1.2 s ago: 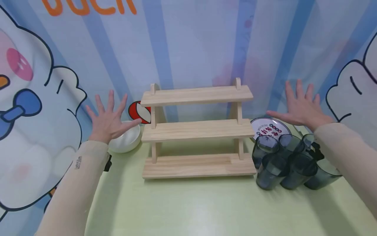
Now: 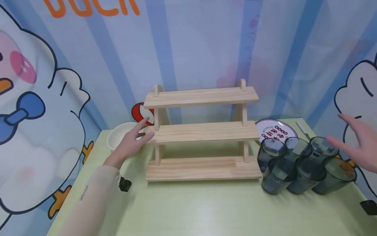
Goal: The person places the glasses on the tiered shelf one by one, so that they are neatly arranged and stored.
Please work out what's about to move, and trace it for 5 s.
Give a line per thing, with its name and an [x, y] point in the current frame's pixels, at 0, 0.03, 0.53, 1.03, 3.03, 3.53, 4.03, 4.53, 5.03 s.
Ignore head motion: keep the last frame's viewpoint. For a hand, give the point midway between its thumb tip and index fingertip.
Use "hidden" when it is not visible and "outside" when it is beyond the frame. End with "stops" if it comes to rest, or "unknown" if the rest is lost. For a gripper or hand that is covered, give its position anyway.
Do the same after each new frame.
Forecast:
smoky blue glass tumbler: [335, 176] [335, 176] [335, 176] [335, 176] hidden hidden [321, 130] [267, 120] [229, 110]
left hand: [154, 124] [155, 125] [159, 131] stops
right hand: [323, 123] [323, 124] [336, 142] [336, 159] unknown

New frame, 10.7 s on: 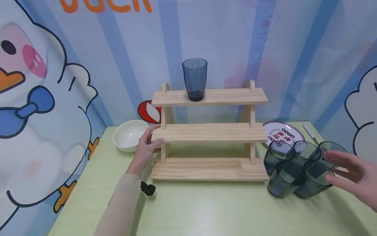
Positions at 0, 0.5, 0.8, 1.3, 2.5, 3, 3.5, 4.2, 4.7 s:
smoky blue glass tumbler: [314, 180] [314, 180] [314, 180] [315, 180] [325, 186] [335, 173] [347, 156] [310, 120] [276, 98]
right hand: [313, 157] [308, 166] [305, 167] [301, 168] [315, 173] unknown

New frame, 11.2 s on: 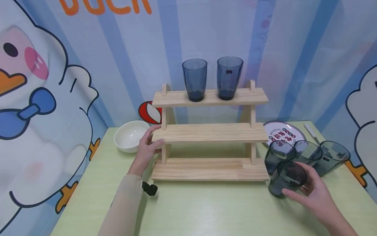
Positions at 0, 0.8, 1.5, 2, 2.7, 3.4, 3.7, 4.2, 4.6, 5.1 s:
smoky blue glass tumbler: [287, 179] [289, 181] [292, 175] [270, 158] [236, 134] [208, 121] [201, 120] stops
right hand: [279, 168] [280, 169] [285, 165] [266, 150] [233, 126] [206, 114] [199, 112] [196, 111] stops

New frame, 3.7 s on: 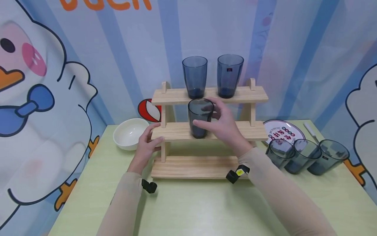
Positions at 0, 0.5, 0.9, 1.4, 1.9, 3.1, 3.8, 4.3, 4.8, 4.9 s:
right hand: [198, 111] [196, 109] [196, 109] [196, 109] [199, 111] [258, 120] [305, 128] [331, 133] [329, 142] [328, 143]

